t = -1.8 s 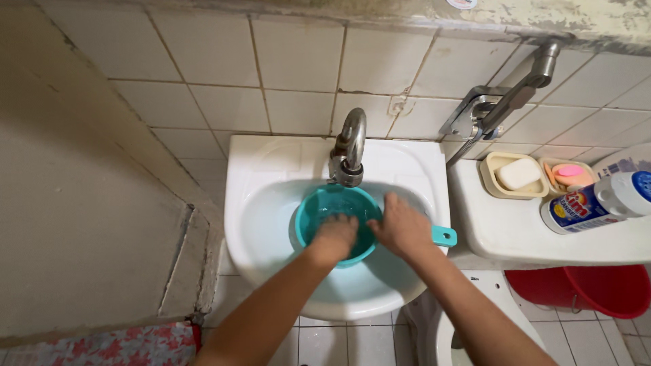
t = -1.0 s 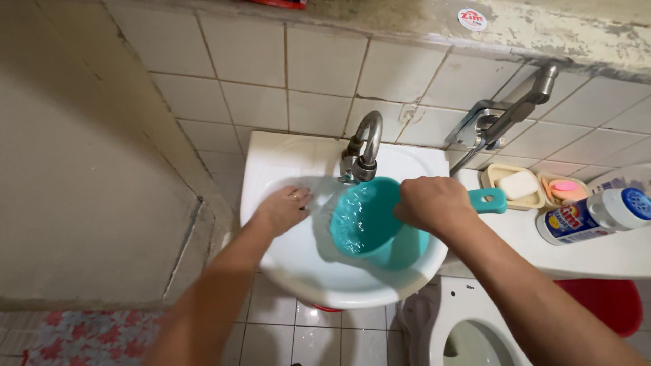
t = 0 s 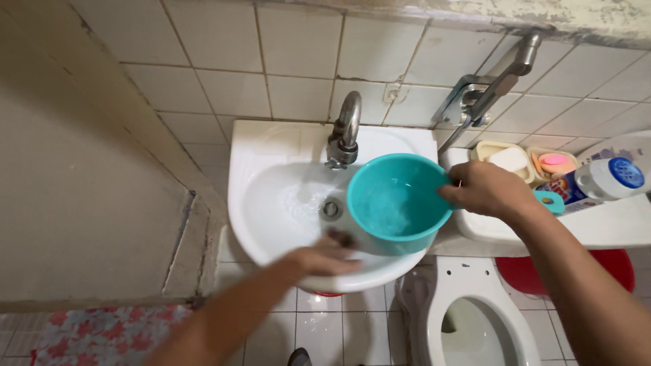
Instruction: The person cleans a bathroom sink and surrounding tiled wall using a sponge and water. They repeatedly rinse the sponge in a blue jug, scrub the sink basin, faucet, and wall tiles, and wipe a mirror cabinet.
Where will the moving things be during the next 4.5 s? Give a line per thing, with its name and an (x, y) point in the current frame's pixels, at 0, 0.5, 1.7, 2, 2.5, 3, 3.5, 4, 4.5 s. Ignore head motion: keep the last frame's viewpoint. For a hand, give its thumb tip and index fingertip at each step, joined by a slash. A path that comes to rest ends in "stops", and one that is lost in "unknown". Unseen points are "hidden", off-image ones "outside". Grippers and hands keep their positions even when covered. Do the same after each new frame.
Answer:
teal plastic water dipper: (400, 201) (405, 210) (575, 240) (631, 251) (612, 216) (564, 201) (579, 197) (605, 204) (616, 221)
white cleanser bottle with blue cap: (592, 185) (592, 185) (592, 185) (616, 186) (625, 175) (645, 153) (563, 156) (543, 174) (457, 187)
yellow and green sponge: hidden hidden (496, 222) (568, 222) (579, 212) (580, 194) (511, 197) (494, 211) (423, 226)
left hand: (357, 270)/(354, 247) (318, 252)/(329, 249) (525, 198)/(512, 187) (601, 210)/(571, 163) (612, 197)/(586, 156) (619, 179)/(593, 132) (549, 179)/(516, 134) (526, 190)/(494, 147) (451, 205)/(416, 164)
right hand: (444, 193)/(453, 188) (442, 201)/(452, 204) (646, 234)/(639, 249) outside outside (611, 208)/(597, 224) (637, 210)/(625, 214) (648, 197)/(648, 203) (522, 194)/(529, 200)

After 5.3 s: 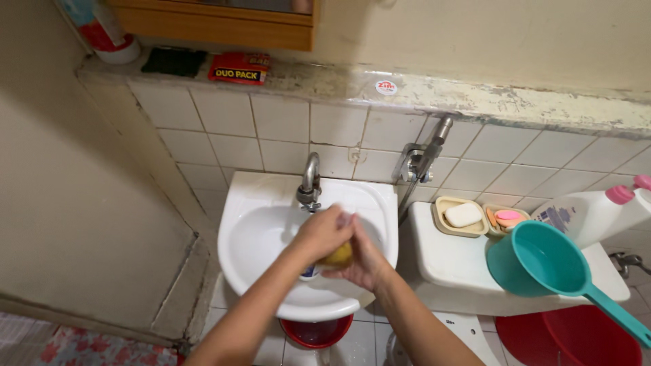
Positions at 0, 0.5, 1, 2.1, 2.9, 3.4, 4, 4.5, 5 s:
yellow and green sponge: (337, 255) hidden hidden (574, 98) (602, 120) (573, 108) (456, 109) (438, 103) (401, 97)
round white Zim sticker: (386, 87) (386, 87) (386, 87) (386, 87) (386, 87) (386, 87) (378, 97) (371, 105) (339, 100)
left hand: (352, 226)/(337, 223) (358, 192)/(348, 184) (361, 190)/(356, 185) (465, 115)/(464, 110) (570, 137)/(565, 126) (560, 124)/(547, 125) (378, 118)/(376, 109) (368, 116)/(360, 110) (333, 111)/(328, 111)
right hand: (354, 216)/(328, 226) (347, 217)/(344, 216) (323, 227)/(324, 211) (578, 104)/(575, 96) (628, 140)/(618, 128) (571, 133)/(570, 122) (460, 123)/(452, 114) (443, 117)/(437, 106) (401, 111)/(400, 102)

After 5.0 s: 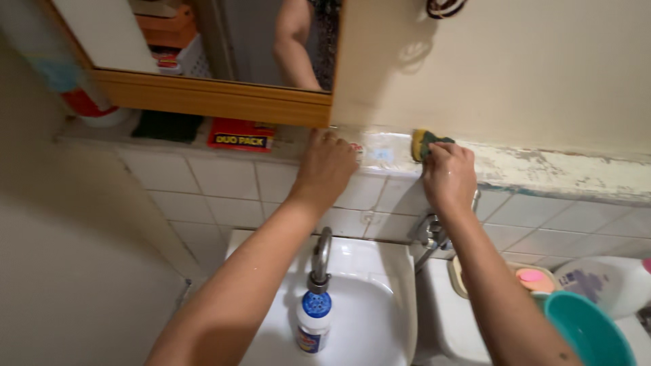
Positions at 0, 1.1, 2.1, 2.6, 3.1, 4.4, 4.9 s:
yellow and green sponge: (427, 145) (388, 133) (331, 130) (413, 151) (489, 151) (357, 143) (355, 142)
red Duo Pack packet: (242, 135) (242, 135) (242, 135) (242, 135) (242, 135) (259, 138) (259, 137)
round white Zim sticker: (356, 149) (298, 151) hidden hidden hidden (402, 147) (402, 147)
left hand: (349, 162)/(343, 160) (292, 159)/(287, 159) (321, 147)/(315, 149) (368, 143)/(368, 141) (375, 149)/(379, 147) (257, 136)/(228, 115) (253, 137)/(238, 113)
right hand: (426, 159)/(425, 149) (405, 123)/(395, 127) (337, 141)/(332, 140) (414, 166)/(405, 156) (489, 163)/(478, 158) (359, 157)/(354, 146) (362, 155)/(351, 139)

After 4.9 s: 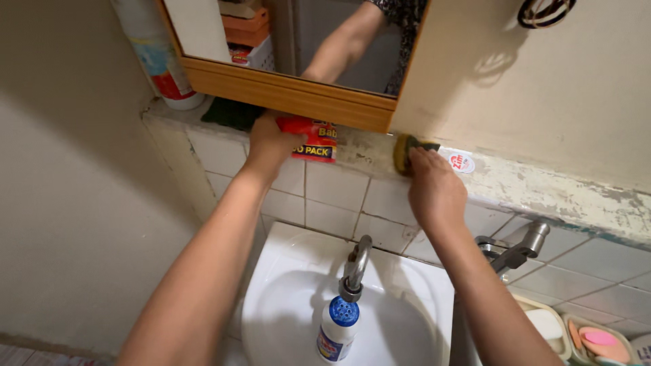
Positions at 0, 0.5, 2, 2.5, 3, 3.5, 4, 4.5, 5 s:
yellow and green sponge: (410, 153) (296, 119) (405, 192) (382, 240) (562, 266) (528, 181) (546, 200) (525, 239) (141, 204)
red Duo Pack packet: (308, 138) (233, 144) (306, 175) hidden hidden hidden hidden hidden hidden
left hand: (302, 138)/(290, 113) (232, 143)/(218, 132) (286, 173)/(259, 135) unknown
right hand: (416, 167)/(405, 149) (294, 142)/(282, 122) (421, 208)/(405, 197) (432, 263)/(398, 229) (632, 298)/(586, 243) (567, 218)/(544, 178) (594, 232)/(565, 192) (615, 278)/(564, 203) (222, 233)/(177, 163)

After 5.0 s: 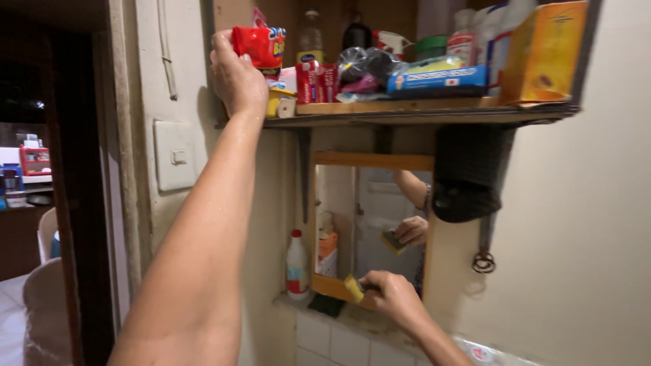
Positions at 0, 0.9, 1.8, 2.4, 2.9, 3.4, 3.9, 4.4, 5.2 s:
yellow and green sponge: (356, 288) (344, 292) (372, 314) (416, 353) (372, 329) (365, 343) (378, 358) (420, 361) (304, 299)
red Duo Pack packet: (259, 49) (283, 87) hidden hidden hidden hidden hidden hidden hidden
dark green scouring pad: (327, 304) (327, 304) (327, 304) (327, 304) (337, 303) (334, 304) (373, 333) outside (304, 296)
left hand: (243, 58)/(233, 36) (265, 91)/(257, 81) (281, 150)/(276, 146) (316, 348)/(320, 332) (337, 317)/(331, 300) (328, 313)/(321, 316) (373, 349)/(368, 346) (411, 362)/(400, 358) (307, 352)/(309, 349)
right hand: (369, 295)/(363, 282) (353, 298)/(351, 286) (380, 322)/(377, 311) outside/(417, 353) (371, 342)/(370, 333) (375, 341)/(371, 333) (391, 349)/(384, 348) outside/(423, 353) (304, 315)/(306, 296)

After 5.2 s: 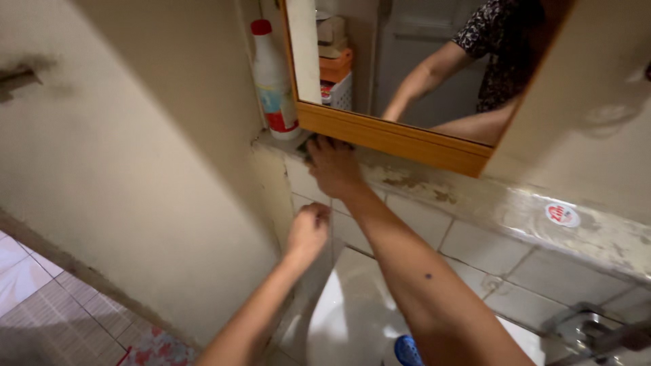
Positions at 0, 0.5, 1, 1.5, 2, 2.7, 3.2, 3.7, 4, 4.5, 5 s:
white cleanser bottle with blue cap: (407, 352) (407, 352) (407, 352) (407, 351) (445, 358) (554, 305) (542, 307) (536, 308) stops
yellow and green sponge: (310, 148) (410, 187) (502, 247) (465, 360) outside outside outside outside outside outside outside
dark green scouring pad: (305, 148) (413, 174) (549, 247) outside outside outside outside outside outside outside outside
left hand: (322, 216)/(325, 211) (394, 189)/(385, 168) (390, 232)/(389, 228) (402, 347)/(388, 328) outside/(429, 328) (579, 337)/(531, 264) (552, 324)/(526, 268) (510, 349)/(476, 328) outside outside outside
right hand: (313, 170)/(313, 143) (414, 203)/(415, 179) (511, 263)/(512, 238) (463, 362)/(472, 348) outside outside outside outside outside outside outside

